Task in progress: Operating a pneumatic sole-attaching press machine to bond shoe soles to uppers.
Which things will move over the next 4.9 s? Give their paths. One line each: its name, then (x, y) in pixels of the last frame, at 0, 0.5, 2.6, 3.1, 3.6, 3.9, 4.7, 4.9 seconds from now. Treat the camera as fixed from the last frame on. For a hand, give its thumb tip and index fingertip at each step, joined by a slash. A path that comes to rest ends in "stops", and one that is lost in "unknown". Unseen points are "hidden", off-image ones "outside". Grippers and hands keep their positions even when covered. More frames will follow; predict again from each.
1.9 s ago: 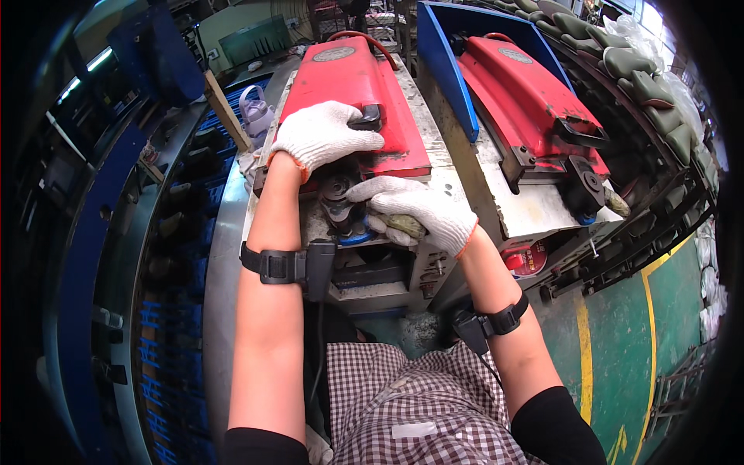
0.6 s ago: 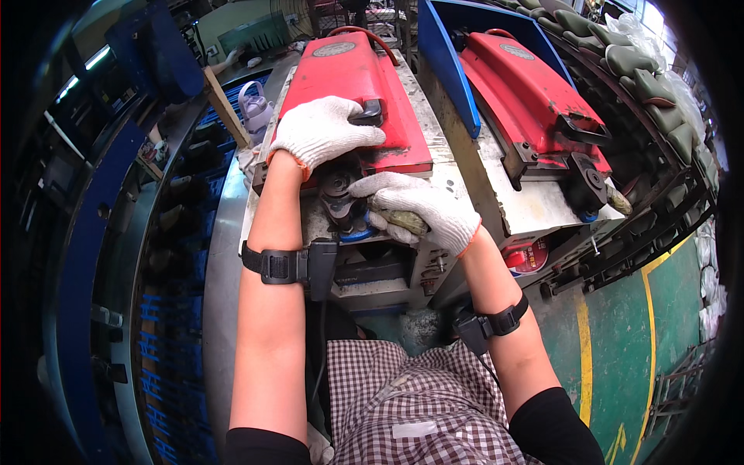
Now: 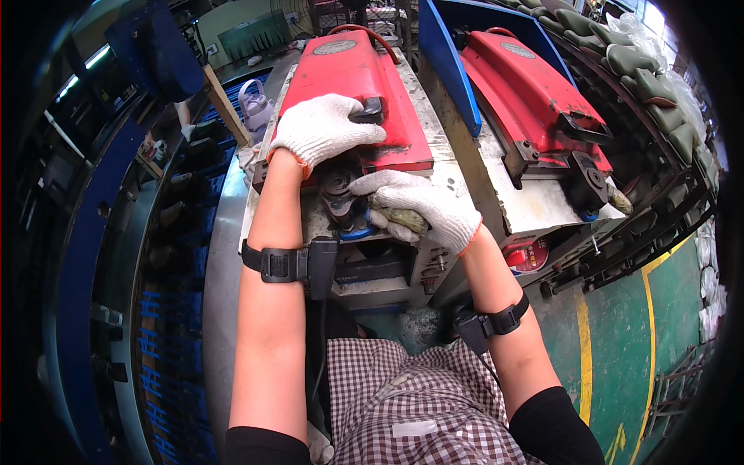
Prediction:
red press lid with black handle: (351, 95) (351, 95) hidden hidden (312, 45) (317, 45) stops
right hand: (381, 194)/(357, 193) (380, 193)/(357, 190) (377, 241)/(385, 232) (382, 238)/(389, 231) (380, 239)/(387, 232) (380, 241)/(386, 235) stops

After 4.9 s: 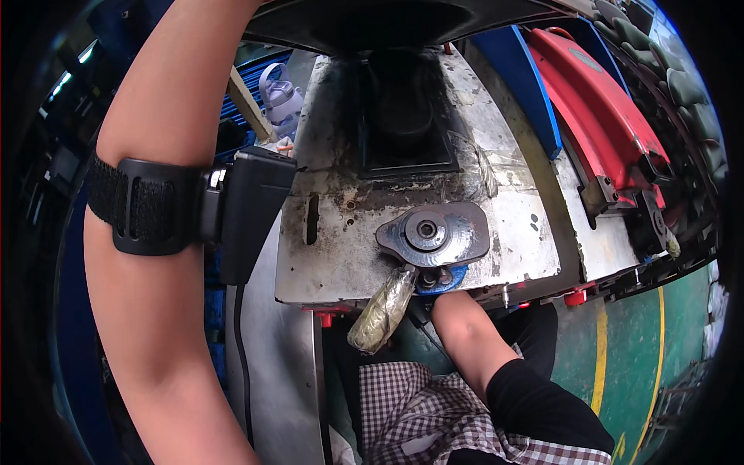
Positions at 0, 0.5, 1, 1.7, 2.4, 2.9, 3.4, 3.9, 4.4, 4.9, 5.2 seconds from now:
red press lid with black handle: (395, 23) (405, 13) (400, 8) (419, 11) (422, 14) (422, 17) (427, 21) (398, 6) outside outside outside
black shoe on a last: (399, 100) (399, 100) (399, 100) (399, 100) (399, 100) (399, 100) (399, 100) (399, 100) (392, 80) (367, 150) (235, 286)
left hand: outside outside outside outside outside outside outside outside outside (251, 225)/(281, 194) (206, 309)/(215, 275)
right hand: (415, 248)/(418, 243) (403, 261)/(404, 256) (476, 307)/(473, 302) (399, 266)/(405, 249) (411, 258)/(417, 240) (413, 259)/(418, 241) (410, 261)/(414, 241) (413, 340)/(408, 333) (368, 118)/(407, 77) (425, 104)/(378, 107) (386, 254)/(354, 186)

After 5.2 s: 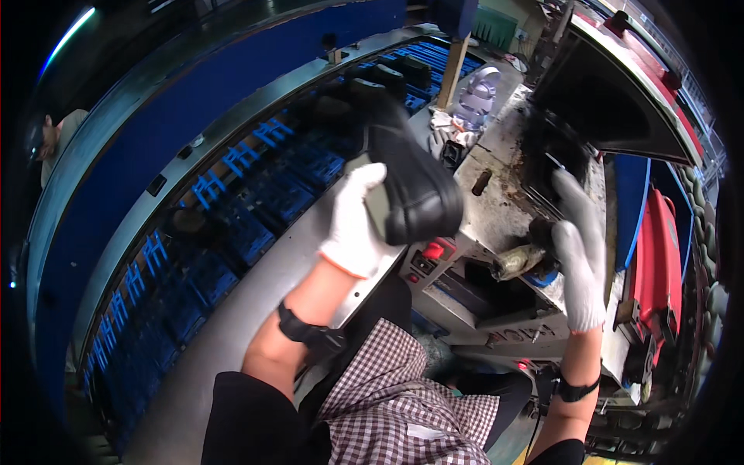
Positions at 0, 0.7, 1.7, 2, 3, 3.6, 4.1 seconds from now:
red press lid with black handle: (622, 93) (622, 93) (622, 93) (622, 93) (618, 106) (576, 164) (580, 172)
metal cam latch with taped handle: (538, 246) (538, 246) (538, 246) (538, 246) (538, 246) (546, 244) (556, 246)
black shoe on a last: (407, 174) (301, 151) hidden hidden hidden hidden hidden
black shoe on a last: (203, 229) (203, 229) (472, 162) (582, 172) (590, 173) hidden hidden
left hand: (377, 168)/(398, 155) (279, 128)/(283, 136) (408, 155)/(443, 141) (552, 126)/(531, 96) (666, 85)/(649, 64) (596, 215)/(575, 199) (597, 196)/(586, 187)
right hand: (566, 223)/(562, 183) (564, 281)/(586, 254) (537, 189)/(517, 153) (593, 148)/(577, 143) (539, 315)/(538, 299) (525, 280)/(504, 247) (642, 374)/(650, 361)

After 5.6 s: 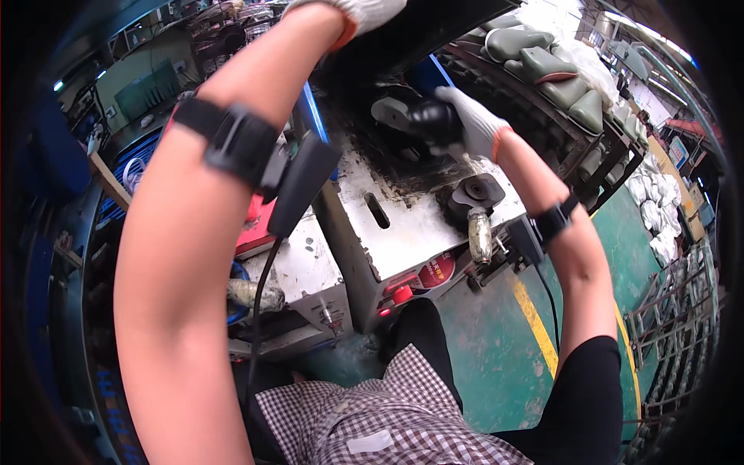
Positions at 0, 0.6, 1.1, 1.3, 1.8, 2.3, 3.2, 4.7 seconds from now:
red press lid with black handle: (413, 33) (382, 32) stops
black shoe on a last: (413, 116) (197, 314) (124, 369) hidden hidden hidden (120, 361) hidden
black shoe on a last: hidden hidden hidden hidden hidden hidden outside (426, 137)
left hand: outside (202, 382)/(197, 335) (106, 362)/(112, 361) (109, 366)/(117, 359) (113, 362)/(110, 375) (115, 371)/(115, 376) outside (294, 115)/(243, 31)
right hand: (431, 95)/(420, 115) (290, 381)/(270, 287) (413, 270)/(408, 229) (429, 286)/(427, 266) (436, 262)/(435, 258) (434, 247)/(432, 244) (445, 253)/(448, 243) (454, 138)/(431, 111)

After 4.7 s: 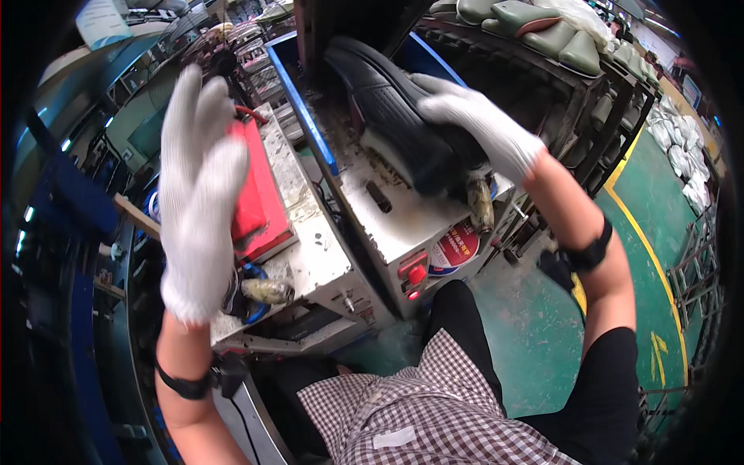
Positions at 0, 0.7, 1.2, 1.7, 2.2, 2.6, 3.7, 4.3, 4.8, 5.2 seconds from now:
red press lid with black handle: (256, 198) (256, 198) (256, 198) (256, 198) (256, 198) (216, 188) stops
red press lid with black handle: (355, 21) (357, 22) (411, 77) (402, 101) (397, 96) stops
metal cam latch with taped handle: (478, 189) (478, 189) (475, 162) stops
left hand: (234, 137)/(194, 78) outside (378, 90)/(357, 57) (391, 163)/(371, 129) (266, 213)/(248, 183) (231, 236)/(223, 231) (242, 226)/(229, 232) stops
right hand: (422, 111)/(406, 90) (380, 121)/(389, 91) (447, 222)/(436, 196) (521, 163)/(515, 145) (369, 232)/(347, 216) (249, 292)/(238, 264) (251, 291)/(245, 261) stops

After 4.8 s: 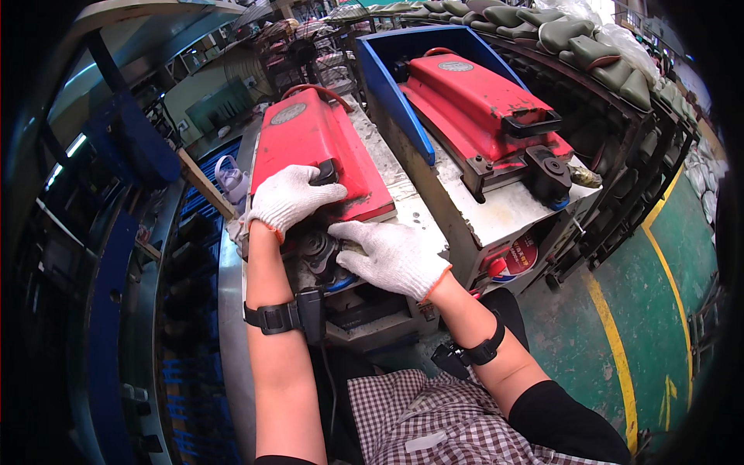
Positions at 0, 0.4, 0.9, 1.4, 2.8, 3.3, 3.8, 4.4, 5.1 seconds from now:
red press lid with black handle: (316, 153) (315, 153) (315, 152) (316, 153) (314, 158) (303, 163) (270, 98) (233, 111) (233, 111)
black shoe on a last: hidden hidden hidden hidden hidden hidden (297, 166) (251, 206) (197, 364)
left hand: (343, 193)/(320, 195) (341, 193)/(318, 195) (342, 192)/(317, 194) (342, 193)/(318, 193) (336, 190)/(322, 196) (304, 150)/(298, 149) (242, 112)/(229, 70) (220, 243)/(243, 226) (182, 353)/(161, 360)
right hand: (342, 257)/(338, 228) (344, 257)/(341, 229) (342, 257)/(338, 227) (343, 257)/(339, 227) (309, 318)/(318, 253) (315, 321)/(291, 283) (286, 196)/(294, 151) (268, 185)/(266, 190) (379, 137)/(363, 123)

